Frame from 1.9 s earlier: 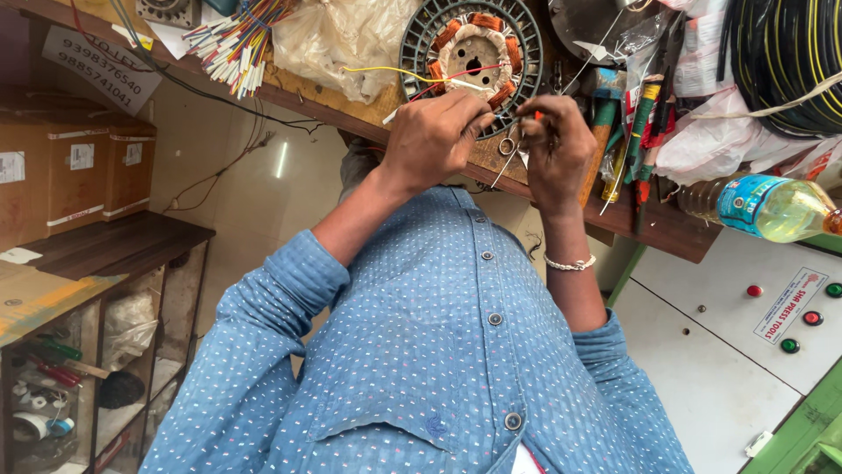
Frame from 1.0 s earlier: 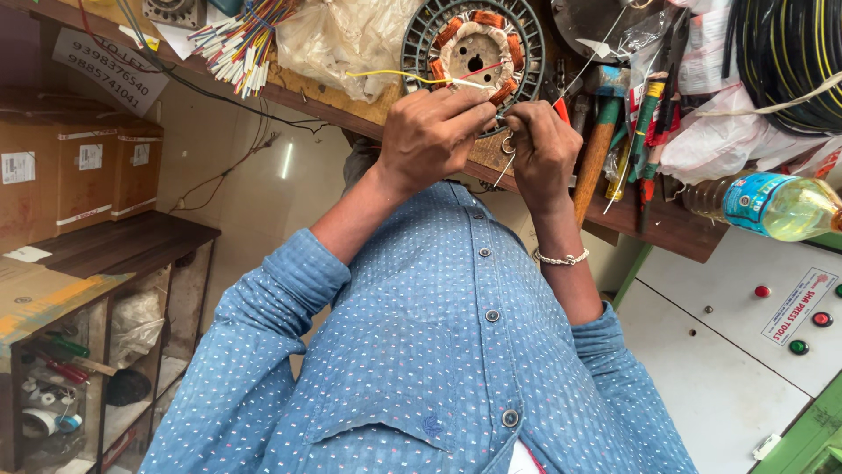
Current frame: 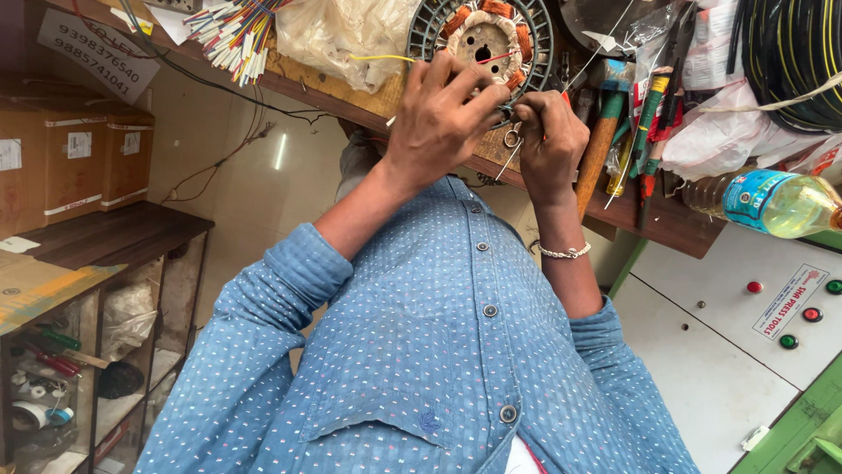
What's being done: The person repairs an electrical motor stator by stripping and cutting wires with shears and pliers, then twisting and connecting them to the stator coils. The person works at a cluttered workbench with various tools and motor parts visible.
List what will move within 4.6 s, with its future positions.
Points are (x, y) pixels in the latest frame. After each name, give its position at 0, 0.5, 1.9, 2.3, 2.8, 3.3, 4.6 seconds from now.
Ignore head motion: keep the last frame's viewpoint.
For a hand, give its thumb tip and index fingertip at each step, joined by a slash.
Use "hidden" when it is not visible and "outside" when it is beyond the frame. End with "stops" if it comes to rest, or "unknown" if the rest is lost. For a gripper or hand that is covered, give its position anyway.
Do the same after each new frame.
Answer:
right hand: (519, 100)/(523, 105) (524, 103)/(526, 103) (514, 108)/(523, 106) (528, 104)/(517, 124) (514, 110)/(521, 106) (521, 118)/(511, 131) (576, 157)/(563, 161)

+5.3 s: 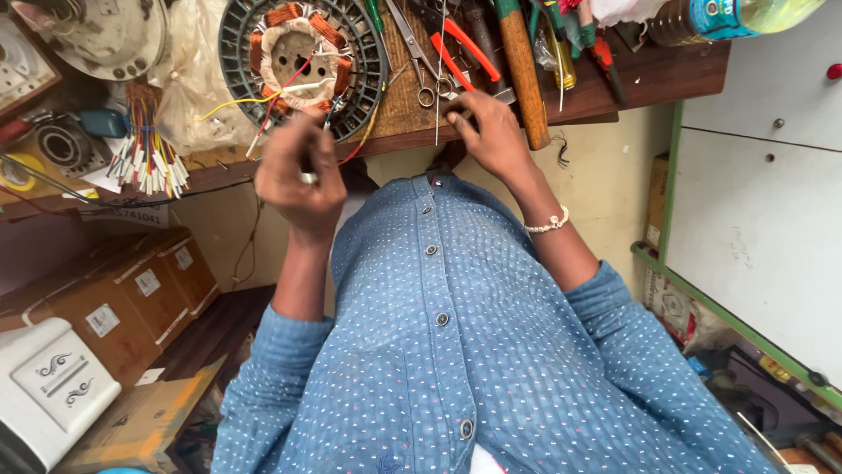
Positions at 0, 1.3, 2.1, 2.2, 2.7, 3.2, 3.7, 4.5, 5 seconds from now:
metal scissors: (416, 55) (441, 51) (428, 61) (426, 51) (474, 72) (494, 191) (513, 206) (477, 243) (441, 174)
left hand: (327, 129)/(313, 111) (405, 215)/(418, 178) (396, 245)/(387, 227) (372, 244)/(368, 235) (339, 281)/(337, 278) (340, 273)/(338, 269) (316, 294)/(317, 292) (309, 291)/(312, 290) (322, 280)/(324, 277)
right hand: (451, 118)/(455, 107) (465, 102)/(468, 84) (432, 84)/(435, 78) (433, 73)/(436, 68) (471, 91)/(473, 84) (500, 193)/(503, 188) (522, 194)/(524, 182) (485, 244)/(487, 230) (449, 180)/(452, 169)

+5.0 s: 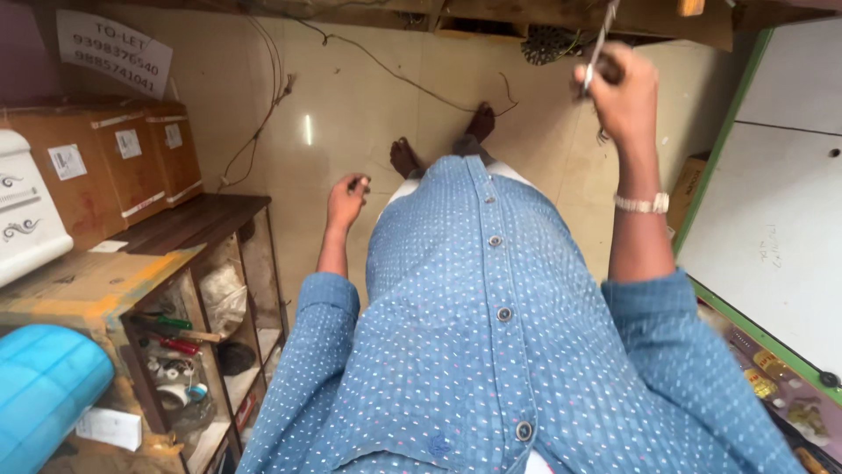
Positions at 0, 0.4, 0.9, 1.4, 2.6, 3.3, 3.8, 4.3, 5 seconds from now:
metal scissors: (599, 46) hidden hidden hidden hidden (449, 43) stops
short red wire: (509, 95) (509, 95) (509, 95) hidden (525, 192) (513, 141) (754, 103) (635, 93) (463, 79)
long black wire: (388, 71) (388, 71) (388, 71) (388, 71) (428, 189) (429, 176) (482, 131) outside outside
left hand: (368, 176)/(369, 174) (374, 192)/(375, 190) (385, 173)/(385, 171) (476, 108)/(474, 103) (540, 241)/(517, 262) (528, 202)/(520, 208) (522, 252)/(508, 253) outside (431, 81)/(425, 61)

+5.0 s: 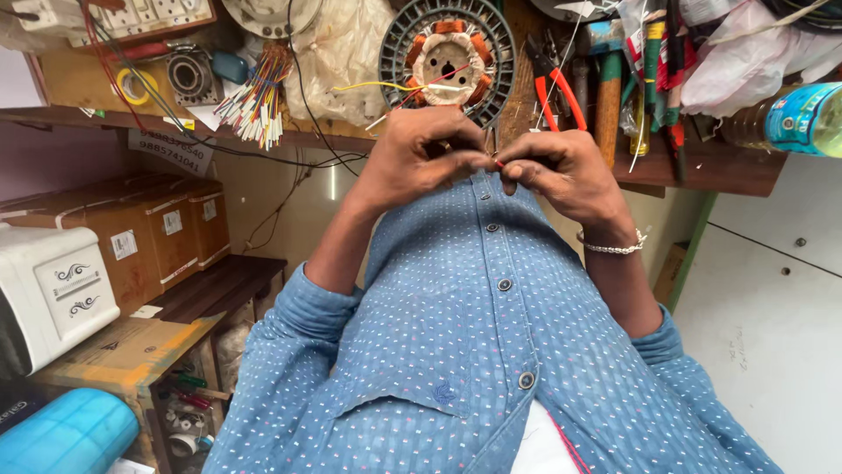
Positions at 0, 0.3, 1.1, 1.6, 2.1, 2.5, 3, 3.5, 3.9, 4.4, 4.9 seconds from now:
short red wire: (499, 163) (484, 147) (478, 183) (476, 185) (486, 162) (481, 171) (485, 157) (480, 153) (488, 154) (475, 157) (491, 150)
left hand: (486, 164)/(481, 150) (468, 142)/(461, 160) (459, 186)/(463, 171) (464, 185)/(467, 172) (465, 156)/(458, 143) (474, 165)/(472, 153) (478, 124)/(470, 163) (470, 148)/(481, 132) (470, 153)/(483, 135) (465, 145)/(465, 141) (477, 148)/(490, 135)
right hand: (505, 169)/(498, 163) (490, 152)/(498, 150) (486, 180)/(476, 192) (484, 188)/(478, 203) (498, 169)/(512, 159) (484, 171)/(487, 169) (491, 162)/(507, 152) (497, 155)/(481, 175) (505, 152)/(489, 178) (484, 161)/(498, 158) (502, 149)/(497, 155)

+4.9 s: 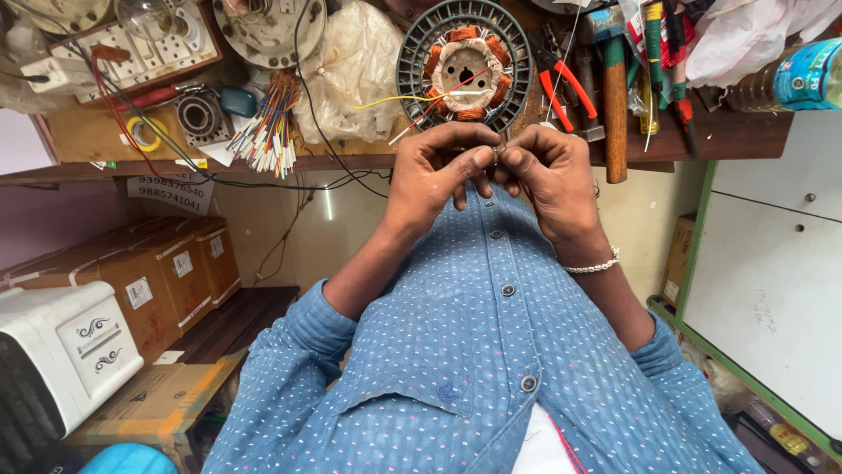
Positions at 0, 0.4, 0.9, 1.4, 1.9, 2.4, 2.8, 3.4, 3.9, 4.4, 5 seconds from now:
short red wire: (499, 153) (495, 155) (487, 157) (501, 155) (493, 157) (496, 162) (498, 175) (514, 160) (511, 160) (489, 194) (484, 198)
left hand: (486, 153)/(496, 138) (480, 150)/(490, 141) (475, 149)/(472, 148) (485, 152)/(494, 140) (485, 161)/(487, 154) (493, 167)/(491, 153) (493, 164)/(491, 162) (503, 157)/(504, 156) (495, 151)/(497, 151) (488, 168)/(501, 121) (502, 168)/(503, 148)
right hand: (510, 149)/(505, 156) (507, 157)/(494, 175) (493, 161)/(507, 156) (509, 155)/(512, 161) (497, 171)/(502, 151) (504, 165)/(510, 156) (497, 166)/(508, 152) (537, 152)/(531, 145) (533, 165)/(519, 141) (522, 157)/(527, 149) (517, 159)/(521, 161)

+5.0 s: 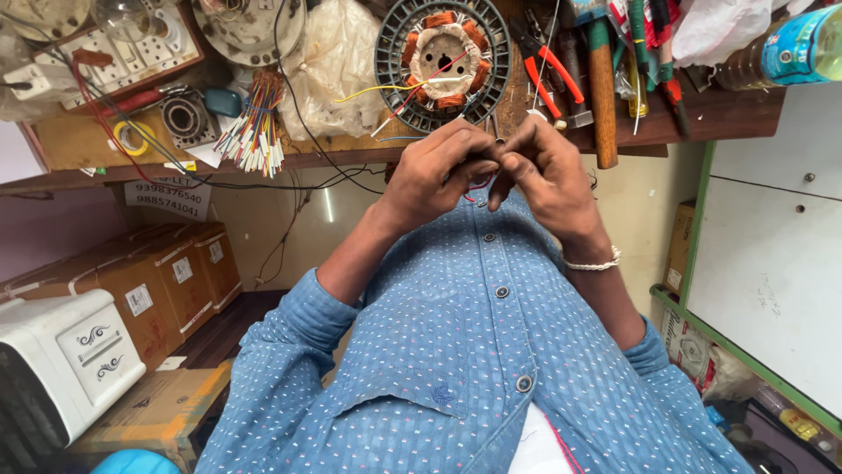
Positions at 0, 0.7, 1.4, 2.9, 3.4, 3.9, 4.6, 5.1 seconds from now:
short red wire: (472, 195) (522, 175) (497, 152) (491, 173) (497, 169) (498, 181) (410, 129) (453, 193)
left hand: (488, 163)/(488, 143) (362, 101)/(366, 93) (482, 158)/(489, 153) (493, 178)/(492, 92) (491, 167)/(497, 138) (487, 188)/(488, 181) (445, 113)/(446, 98) (476, 127)/(477, 119)
right hand: (504, 154)/(508, 156) (580, 114)/(585, 126) (502, 145)/(503, 150) (499, 202)/(505, 168) (498, 175)/(506, 163) (511, 174)/(513, 171) (513, 101)/(510, 95) (489, 123)/(496, 109)

